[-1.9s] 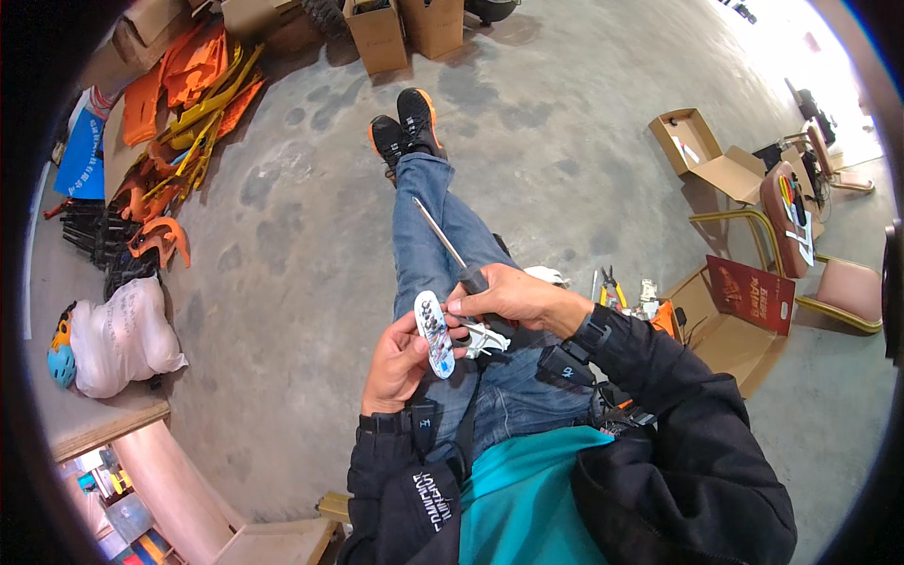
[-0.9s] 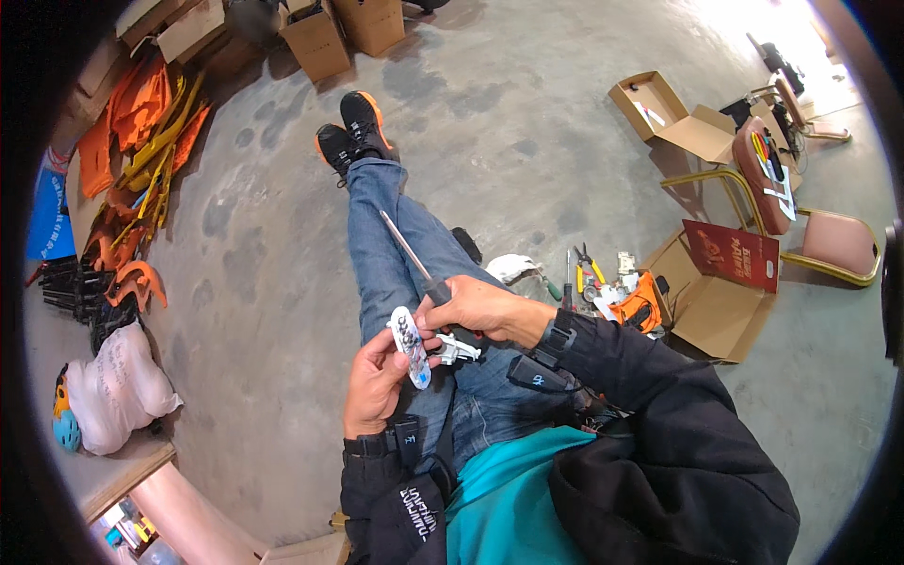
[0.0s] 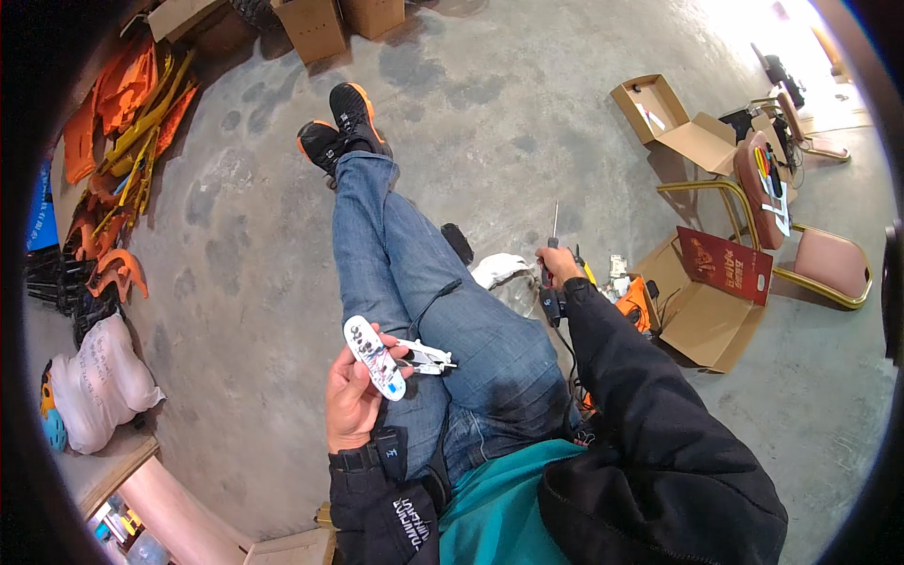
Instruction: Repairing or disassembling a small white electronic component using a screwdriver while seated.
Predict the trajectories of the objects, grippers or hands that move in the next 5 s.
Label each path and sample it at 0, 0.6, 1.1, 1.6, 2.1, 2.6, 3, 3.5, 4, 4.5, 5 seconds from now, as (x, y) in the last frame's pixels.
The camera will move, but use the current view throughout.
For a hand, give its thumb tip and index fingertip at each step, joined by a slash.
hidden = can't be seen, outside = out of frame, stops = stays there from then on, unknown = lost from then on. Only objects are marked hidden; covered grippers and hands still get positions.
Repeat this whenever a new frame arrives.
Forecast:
white oval circuit board module: (374, 357) (370, 365) (369, 365) (369, 367) (368, 366) (371, 360) (363, 370) (357, 388) (358, 395) (361, 397) (368, 394)
black and red handled screwdriver: (554, 242) (547, 242) (547, 238) (547, 239) (557, 226) (565, 202) (497, 242) (450, 334) (450, 346) (459, 345) (467, 338)
white plastic housing with cable: (425, 359) (423, 361) (422, 360) (422, 362) (421, 360) (423, 356) (414, 356) (410, 370) (410, 370) (405, 372) (407, 379)
left hand: (359, 362)/(374, 327) (351, 371)/(371, 335) (347, 374)/(373, 338) (345, 375)/(371, 341) (345, 373)/(369, 340) (351, 367)/(367, 330) (345, 385)/(354, 333) (343, 410)/(346, 347) (352, 420)/(342, 349) (362, 425)/(343, 353) (373, 421)/(359, 356)
right hand: (536, 251)/(538, 258) (531, 254)/(531, 259) (532, 250)/(533, 255) (531, 248)/(533, 254) (541, 236)/(542, 241) (556, 210)/(558, 220) (537, 262)/(515, 256) (515, 339)/(490, 309) (519, 344)/(489, 318) (517, 342)/(496, 324) (525, 343)/(503, 311)

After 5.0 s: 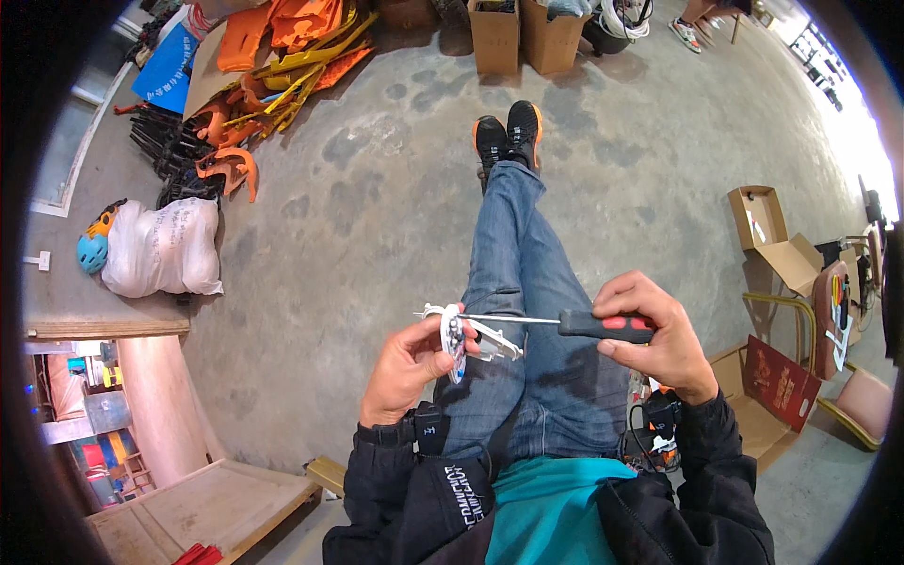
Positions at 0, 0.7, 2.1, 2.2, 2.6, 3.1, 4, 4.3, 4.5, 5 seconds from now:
white oval circuit board module: (453, 340) (461, 340) (457, 338) (456, 338) (457, 339) (485, 337) (496, 328) (464, 330) (466, 330) (457, 329)
black and red handled screwdriver: (562, 322) (564, 309) (559, 294) (558, 293) (571, 281) (534, 279) (538, 281) (618, 228) (638, 261) (638, 290)
white plastic housing with cable: (493, 342) (498, 346) (501, 345) (500, 345) (506, 349) (512, 347) (520, 349) (511, 344) (515, 345) (503, 340)
left hand: (451, 359)/(458, 310) (464, 352)/(469, 310) (451, 351)/(462, 304) (448, 349)/(462, 304) (444, 346)/(465, 303) (485, 356)/(492, 314) (497, 354)/(502, 314) (456, 332)/(469, 296) (456, 330)/(470, 297) (439, 327)/(460, 308)
right hand: (606, 345)/(600, 309) (616, 316)/(619, 280) (624, 286)/(619, 261) (621, 284)/(616, 262) (640, 270)/(626, 259) (507, 314)/(509, 323) (515, 318)/(514, 321) (601, 244)/(600, 252) (623, 273)/(623, 279) (620, 300)/(622, 308)

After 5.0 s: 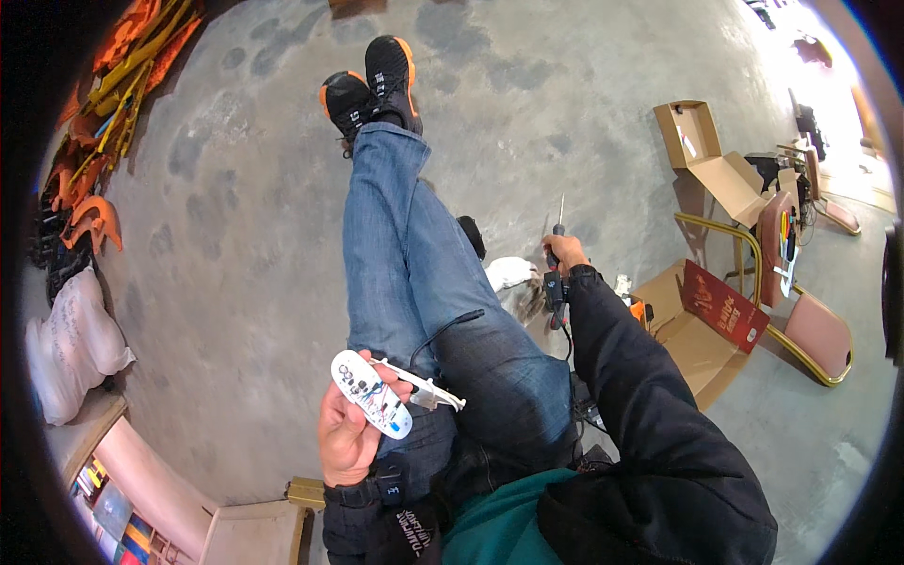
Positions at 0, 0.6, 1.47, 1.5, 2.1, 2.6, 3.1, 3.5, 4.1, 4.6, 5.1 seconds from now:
white oval circuit board module: (371, 394) (371, 390) (374, 400) (372, 401) (382, 443) (383, 424) (389, 424) (392, 418) (393, 417) (390, 419) (387, 423)
black and red handled screwdriver: (559, 226) (567, 228) (560, 246) (545, 260) (431, 378) (415, 388) stops
white plastic housing with cable: (428, 390) (423, 386) (438, 392) (436, 392) (450, 441) (442, 434) stops
left hand: (353, 413)/(366, 355) (350, 406)/(368, 349) (350, 419)/(361, 349) (350, 420)/(360, 350) (360, 471)/(381, 392) (364, 440)/(377, 377) (373, 440)/(381, 381) (381, 438)/(386, 380) (384, 436)/(386, 377) (381, 438)/(382, 371) (376, 435)/(389, 379)
right hand: (541, 239)/(544, 247) (550, 236)/(552, 242) (528, 274)/(536, 276) (510, 298)/(522, 298) (413, 421)/(393, 396) (414, 417)/(408, 394) (414, 412)/(392, 380) (416, 409)/(400, 386) (418, 409)/(398, 384) (414, 411)/(390, 383) (424, 409)/(410, 380)

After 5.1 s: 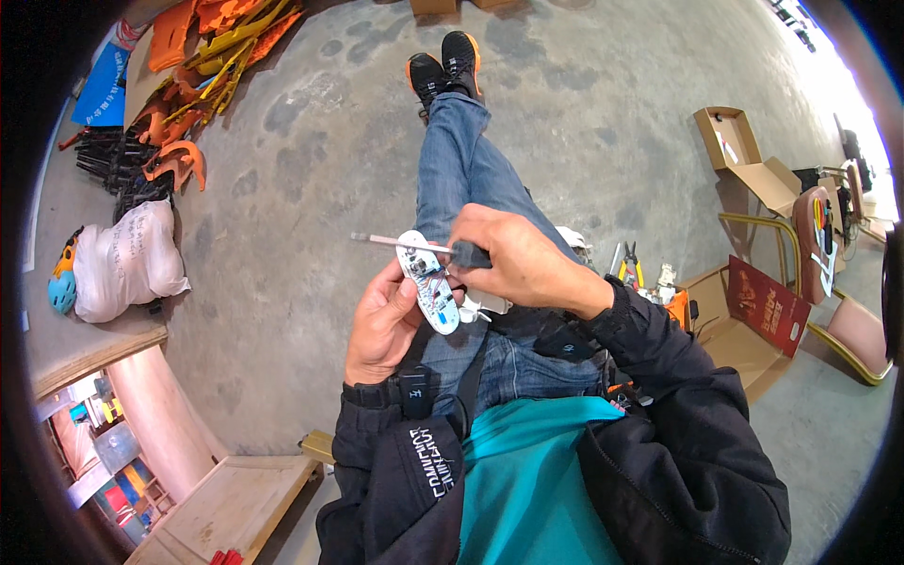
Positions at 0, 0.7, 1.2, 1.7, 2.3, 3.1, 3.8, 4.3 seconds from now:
white oval circuit board module: (428, 282) (396, 278) (403, 273) (405, 272) (407, 274) (412, 273) (420, 278) (426, 291)
black and red handled screwdriver: (453, 251) (525, 259) (459, 280) (455, 275) (458, 272) (456, 262) stops
white plastic housing with cable: (480, 304) (458, 283) (453, 248) hidden hidden (447, 238) (425, 243) (410, 246)
left hand: (415, 281)/(438, 250) (368, 286)/(394, 236) (394, 296)/(398, 230) unknown
right hand: (464, 275)/(456, 245) (513, 301)/(513, 274) (448, 319)/(450, 275) (441, 313)/(450, 266) (443, 311)/(451, 261) (448, 306)/(452, 253) (445, 298)/(445, 245) (452, 294)/(454, 258)

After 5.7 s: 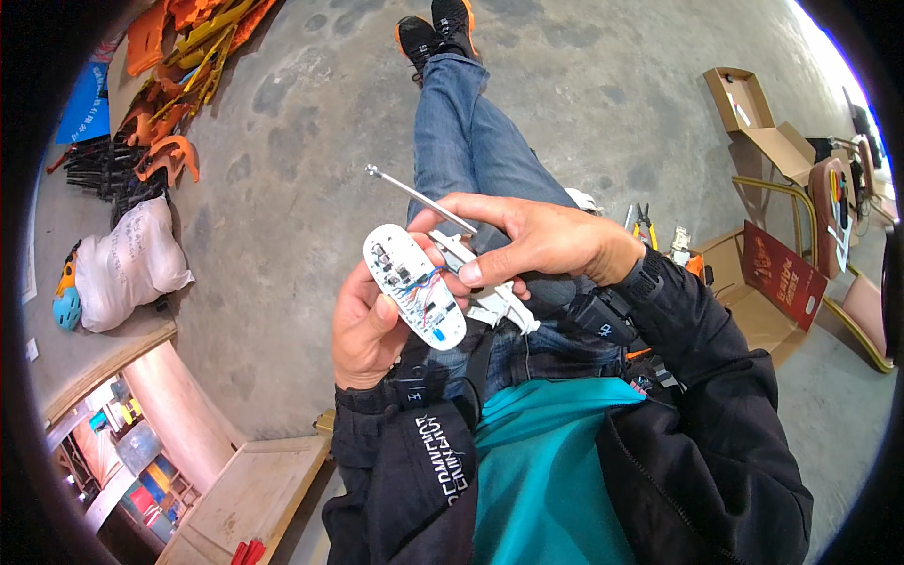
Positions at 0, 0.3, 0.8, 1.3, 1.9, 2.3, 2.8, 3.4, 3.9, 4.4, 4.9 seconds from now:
white oval circuit board module: (414, 287) (409, 271) (413, 270) (420, 272) (413, 265) stops
black and red handled screwdriver: (476, 233) (485, 212) (506, 186) (504, 186) (483, 202) (480, 249) (465, 263) (465, 258) stops
white plastic housing with cable: (483, 284) (479, 256) (483, 239) (480, 232) (460, 257) (434, 230) (431, 220) (433, 211) (435, 211) (432, 217) (431, 220)
left hand: (383, 307)/(420, 240) (382, 272)/(407, 226) (390, 261)/(412, 229) (394, 265)/(417, 234) (393, 263)/(405, 226) (389, 256)/(399, 223) (390, 264)/(397, 225) (398, 272)/(401, 223) (403, 275)/(406, 224) stops
right hand: (458, 283)/(419, 234) (469, 265)/(435, 203) (488, 228)/(456, 164) (480, 227)/(458, 165) (460, 237)/(445, 188) (462, 287)/(474, 258) (455, 306)/(473, 276) (455, 314)/(467, 271) (463, 316)/(471, 275) (464, 304)/(474, 266) (465, 305)/(477, 269)

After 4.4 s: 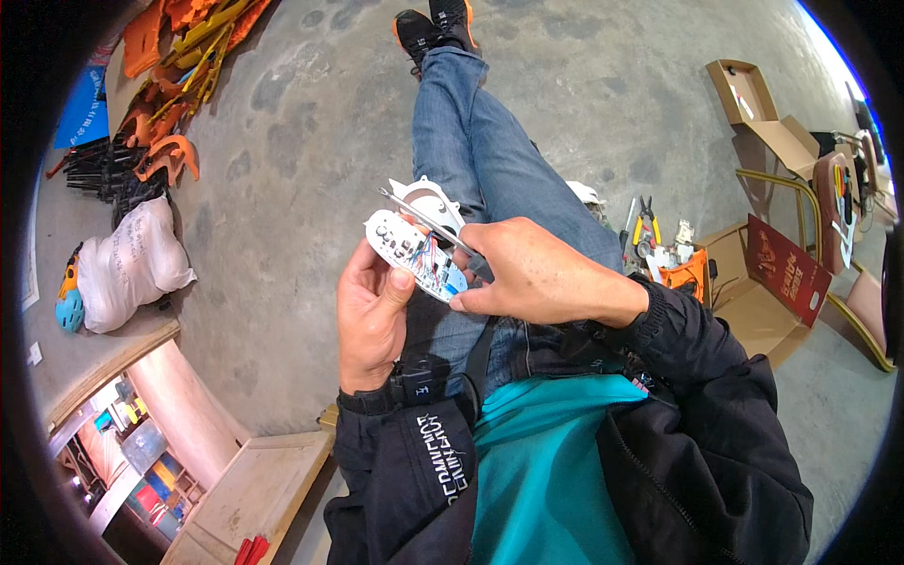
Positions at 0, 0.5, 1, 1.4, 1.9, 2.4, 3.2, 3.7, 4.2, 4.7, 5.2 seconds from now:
white oval circuit board module: (417, 257) (415, 256) (415, 260) (422, 262) (426, 266) (429, 266) (440, 275) (443, 277) (424, 267) (410, 256) (415, 254)
black and red handled screwdriver: (469, 251) (470, 249) (478, 236) (466, 229) (467, 225) (469, 224) (476, 214) (477, 214) (489, 190) (479, 265) (472, 261)
white plastic housing with cable: (431, 212) (430, 215) (428, 220) (430, 210) (431, 213) (433, 215) (485, 282) (490, 284) (469, 261) (435, 219) (436, 215)
left hand: (407, 269)/(405, 219) (404, 267)/(399, 218) (410, 271)/(404, 224) (424, 278)/(415, 223) unknown
right hand: (465, 300)/(474, 261) (466, 300)/(478, 264) (461, 293)/(476, 260) (444, 273)/(439, 231) (442, 280)/(445, 236) (443, 282)/(450, 238) (449, 256)/(457, 254) (451, 255)/(457, 252) (456, 224)/(464, 216) (465, 305)/(472, 272) (465, 297)/(473, 263)

